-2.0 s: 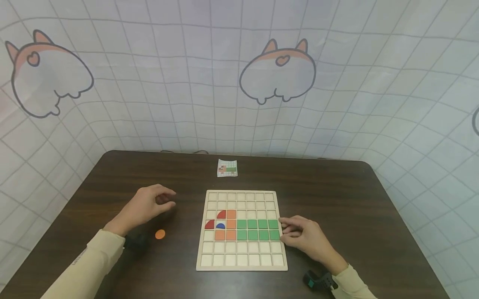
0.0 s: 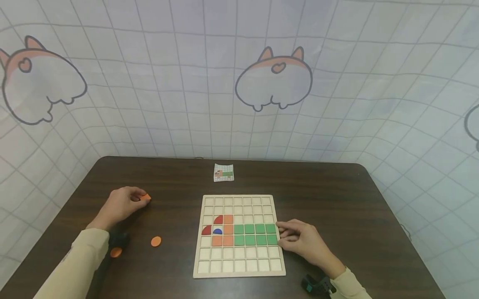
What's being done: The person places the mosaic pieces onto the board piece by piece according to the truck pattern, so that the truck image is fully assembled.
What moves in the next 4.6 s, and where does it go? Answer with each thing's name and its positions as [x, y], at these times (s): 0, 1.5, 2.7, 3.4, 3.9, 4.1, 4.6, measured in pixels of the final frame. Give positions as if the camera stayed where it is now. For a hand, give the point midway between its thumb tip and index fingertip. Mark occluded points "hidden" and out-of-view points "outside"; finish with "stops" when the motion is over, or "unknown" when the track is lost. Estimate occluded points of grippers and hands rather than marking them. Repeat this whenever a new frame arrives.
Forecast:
orange square tile: [145, 198] [194, 225] [206, 240] stops
left hand: [152, 197] [196, 224] [209, 238] [208, 237] [186, 229] [173, 227] [158, 234]

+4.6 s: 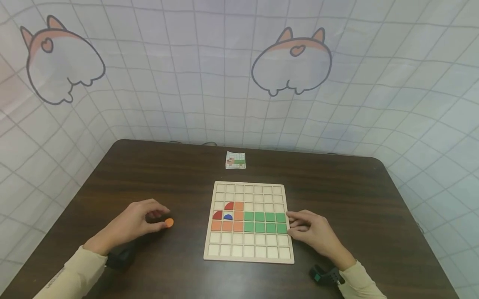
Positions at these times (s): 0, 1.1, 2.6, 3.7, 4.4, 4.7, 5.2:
orange round tile: [169, 223] [172, 223] [227, 221] [267, 238] [271, 240] stops
left hand: [171, 217] [177, 221] [230, 220] [269, 235] [272, 237] [269, 232] [239, 220]

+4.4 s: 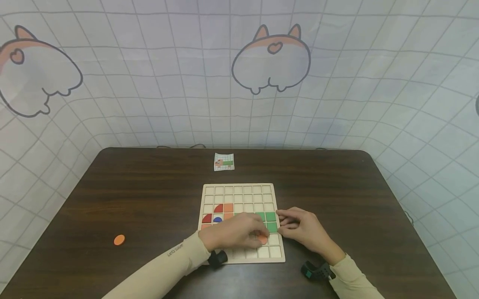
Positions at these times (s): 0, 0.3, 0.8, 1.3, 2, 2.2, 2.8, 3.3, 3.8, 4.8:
orange round tile: [119, 240] [119, 240] [119, 240] hidden hidden hidden [117, 239] [119, 238] [134, 231] [186, 229]
left hand: [264, 236] [260, 231] [229, 221] [196, 216] [152, 221] [142, 224] [130, 232] [132, 231] [145, 227] [192, 227]

